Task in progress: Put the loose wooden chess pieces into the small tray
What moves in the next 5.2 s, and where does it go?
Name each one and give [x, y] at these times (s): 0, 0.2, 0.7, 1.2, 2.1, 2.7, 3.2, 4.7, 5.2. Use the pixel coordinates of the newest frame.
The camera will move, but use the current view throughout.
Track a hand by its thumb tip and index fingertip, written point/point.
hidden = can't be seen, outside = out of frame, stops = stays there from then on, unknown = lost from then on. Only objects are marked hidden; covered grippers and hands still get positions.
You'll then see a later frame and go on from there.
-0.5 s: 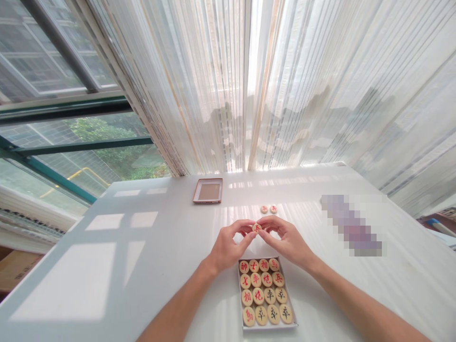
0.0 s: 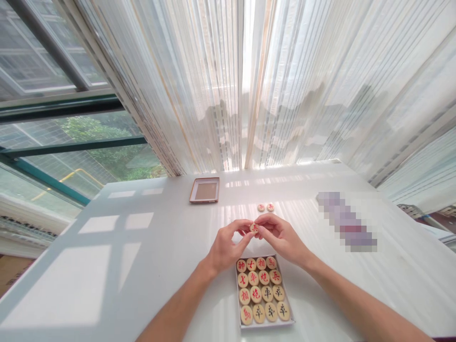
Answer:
right hand: [258, 227]/[255, 226] [257, 230]/[254, 225] [256, 232]/[251, 226] [257, 231]/[252, 223] [259, 226]/[256, 225] [255, 237]/[250, 231] [256, 231]/[253, 223] stops

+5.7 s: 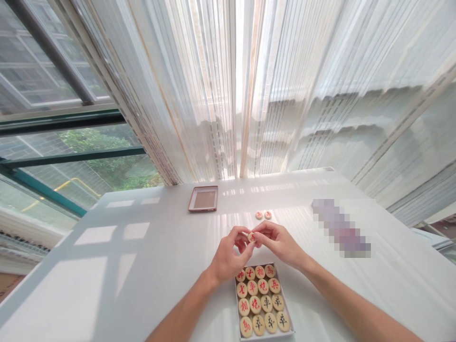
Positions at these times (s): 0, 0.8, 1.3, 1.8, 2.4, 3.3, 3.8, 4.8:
round wooden chess piece with red character: [251, 237] [249, 239] [250, 233] [263, 231] [268, 321] [257, 323] stops
left hand: [255, 242]/[251, 234] [248, 233]/[248, 236] [252, 237]/[250, 232] [251, 250]/[250, 248] [251, 252]/[246, 254] [251, 252]/[245, 258] [243, 234]/[244, 245] [246, 238]/[246, 234]
right hand: [255, 234]/[253, 236] [252, 244]/[249, 236] [254, 237]/[248, 232] [263, 233]/[262, 232] [269, 324]/[267, 324] [260, 317]/[264, 330] [275, 266]/[274, 271] [262, 216]/[260, 213]

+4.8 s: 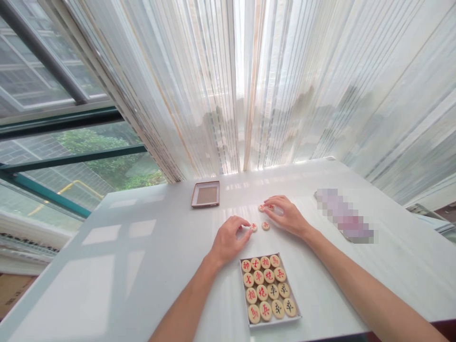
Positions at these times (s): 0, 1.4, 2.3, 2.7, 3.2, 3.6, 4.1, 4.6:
right hand: [265, 209]/[263, 206] [258, 226]/[256, 225] [258, 227]/[255, 221] [258, 226]/[255, 220] [258, 226]/[254, 219] [258, 227]/[255, 220] [258, 227]/[256, 223] [260, 224]/[255, 218]

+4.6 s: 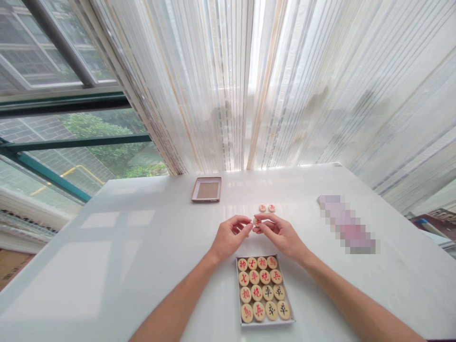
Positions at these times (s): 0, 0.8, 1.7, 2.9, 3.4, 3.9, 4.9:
round wooden chess piece with red character: [254, 221] [252, 224] [257, 225] [264, 215] [263, 217] [281, 240] [269, 296]
left hand: [253, 225]/[252, 222] [252, 225]/[253, 225] [255, 228]/[254, 224] [259, 240]/[260, 244] [259, 247]/[260, 252] [260, 250]/[260, 254] [264, 255]/[265, 255]
right hand: [260, 224]/[256, 218] [257, 231]/[251, 224] [259, 227]/[256, 222] [268, 218]/[263, 211] [264, 224]/[264, 219] [283, 243]/[279, 236] [272, 292]/[271, 299]

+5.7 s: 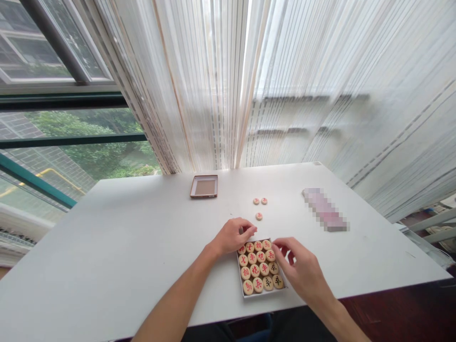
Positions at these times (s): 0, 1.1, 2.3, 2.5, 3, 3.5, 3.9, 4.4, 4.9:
round wooden chess piece with red character: [256, 201] [266, 199] [255, 211] [251, 213] stops
left hand: [256, 230]/[257, 234] [245, 212]/[246, 215] [250, 215]/[249, 211] stops
right hand: [275, 248]/[272, 248] [265, 201]/[265, 196] [257, 211]/[256, 210] [255, 214]/[251, 212] stops

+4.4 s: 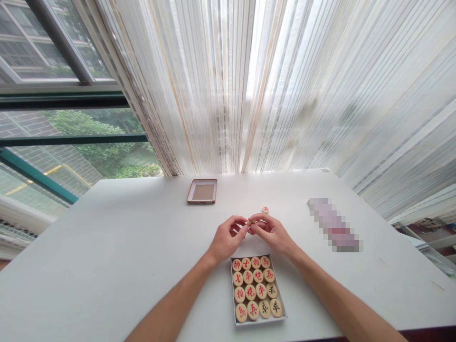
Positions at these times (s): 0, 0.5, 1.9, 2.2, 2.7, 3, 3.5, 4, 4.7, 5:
round wooden chess piece with red character: [249, 223] [249, 224] [251, 225] [258, 227] [280, 255] [281, 257] [283, 266] [280, 285] [271, 290] [272, 291]
left hand: [250, 227]/[249, 223] [248, 226]/[248, 221] [250, 228]/[249, 226] [254, 243]/[255, 245] [260, 263]/[260, 259] [263, 262]/[260, 258] stops
right hand: [252, 226]/[249, 222] [253, 228]/[248, 221] [254, 225]/[253, 224] [257, 224]/[261, 224] [279, 261]/[275, 248] [283, 262]/[277, 251] [283, 268]/[281, 265] [281, 288]/[278, 280] [273, 285]/[274, 292] [274, 297]/[272, 290]

